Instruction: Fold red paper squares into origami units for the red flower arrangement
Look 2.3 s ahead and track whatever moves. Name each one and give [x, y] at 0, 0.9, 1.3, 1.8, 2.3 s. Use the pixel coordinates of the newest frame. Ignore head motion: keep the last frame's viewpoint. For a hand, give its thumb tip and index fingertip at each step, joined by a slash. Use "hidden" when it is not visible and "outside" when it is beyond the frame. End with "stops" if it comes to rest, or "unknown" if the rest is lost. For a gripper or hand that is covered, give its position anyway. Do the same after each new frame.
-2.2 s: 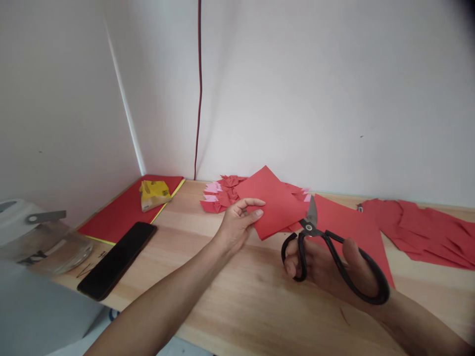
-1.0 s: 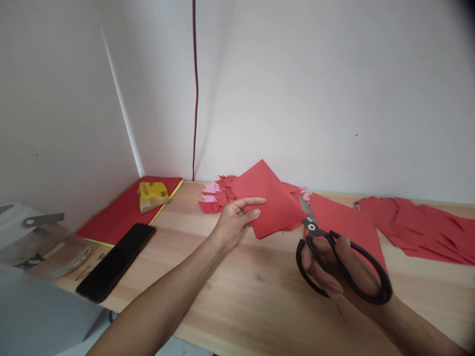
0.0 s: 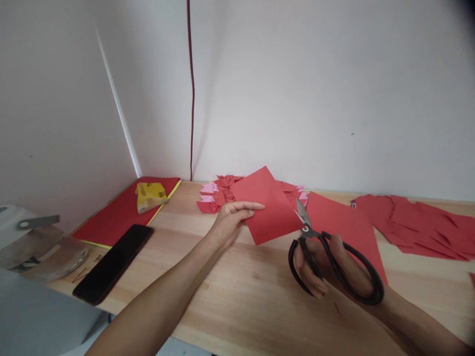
left hand: [255, 213]/[261, 207] [256, 214]/[262, 208] [253, 216]/[262, 211] [256, 219]/[266, 215] [257, 219]/[266, 217]
right hand: [335, 234]/[300, 271] [324, 231]/[304, 267] [328, 233]/[301, 272] [331, 232]/[301, 268] [324, 230]/[306, 266]

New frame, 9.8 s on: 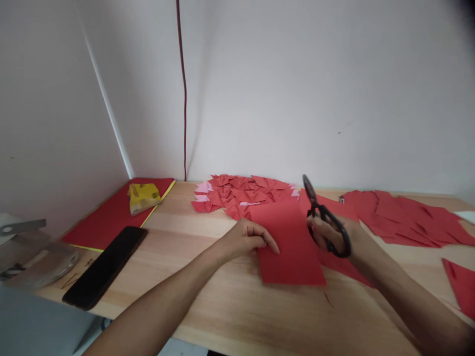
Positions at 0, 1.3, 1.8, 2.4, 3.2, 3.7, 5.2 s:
black-handled scissors: [321, 218] hidden hidden [424, 255] stops
red paper square: [287, 243] hidden [402, 251] stops
red paper sheet: [335, 227] [335, 227] [335, 227] [334, 237] [287, 259] [273, 196] [289, 217]
left hand: [263, 246]/[278, 252] [266, 247]/[279, 254] [265, 249]/[279, 257] [266, 252]/[281, 258] [277, 243]/[288, 239] [265, 223]/[269, 206] [270, 227]/[263, 234]

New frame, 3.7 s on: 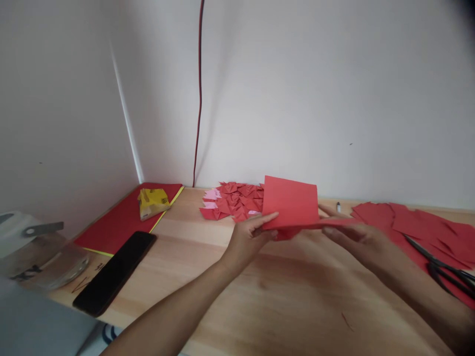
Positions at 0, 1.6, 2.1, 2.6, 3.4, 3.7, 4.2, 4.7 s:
red paper sheet: [292, 210] [310, 233] [309, 232] [308, 233] [311, 234] [312, 235] [313, 234] [308, 234]
left hand: [278, 234]/[281, 217] [282, 239]/[275, 245] [278, 236]/[267, 242] [277, 235]/[268, 237] [279, 237]/[271, 222] [279, 238]/[274, 224] [279, 239]/[277, 225] [274, 236]/[272, 224]

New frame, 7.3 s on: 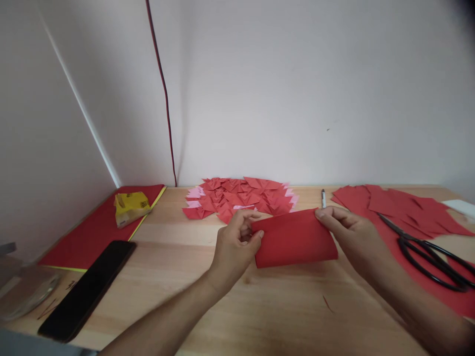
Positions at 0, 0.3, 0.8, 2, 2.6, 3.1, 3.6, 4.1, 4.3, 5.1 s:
red paper sheet: [292, 238] [294, 241] [297, 242] [292, 273] [290, 270] [288, 273] [285, 269] [286, 268] [285, 264] [289, 267]
left hand: [259, 233]/[259, 218] [262, 231]/[257, 218] [261, 234]/[261, 222] [271, 246]/[275, 251] [267, 244]/[266, 253] [268, 244]/[267, 253] [269, 242]/[265, 252] [269, 243]/[268, 252] [266, 239]/[265, 249] [269, 243]/[271, 251]
right hand: [316, 212]/[322, 226] [314, 213]/[324, 224] [315, 212]/[324, 220] [299, 230]/[308, 238] [307, 217]/[295, 220] [293, 235]/[300, 248] [298, 227]/[298, 224] [299, 226]/[300, 225] [301, 224]/[304, 228] [302, 226]/[303, 234]

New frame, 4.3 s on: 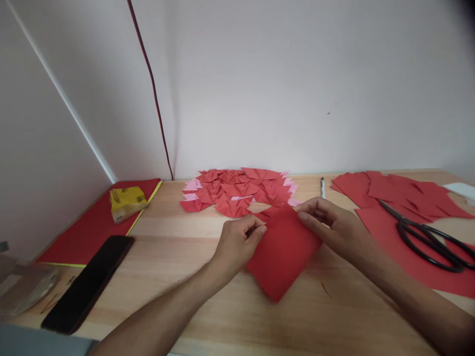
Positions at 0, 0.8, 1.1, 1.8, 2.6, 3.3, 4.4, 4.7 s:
red paper sheet: [283, 253] [287, 255] [291, 260] [291, 260] [275, 272] [271, 275] [273, 274] [274, 273]
left hand: [263, 229]/[263, 239] [267, 232]/[268, 241] [270, 235]/[271, 245] [271, 236]/[271, 245] [261, 240]/[262, 250] [256, 242]/[257, 244] [257, 267]/[261, 250] [271, 307]/[264, 261]
right hand: [298, 212]/[302, 217] [299, 214]/[301, 223] [299, 216]/[301, 224] [299, 215]/[304, 226] [284, 244]/[270, 239] [276, 254]/[265, 252] [277, 256]/[265, 247] [282, 250]/[269, 242]

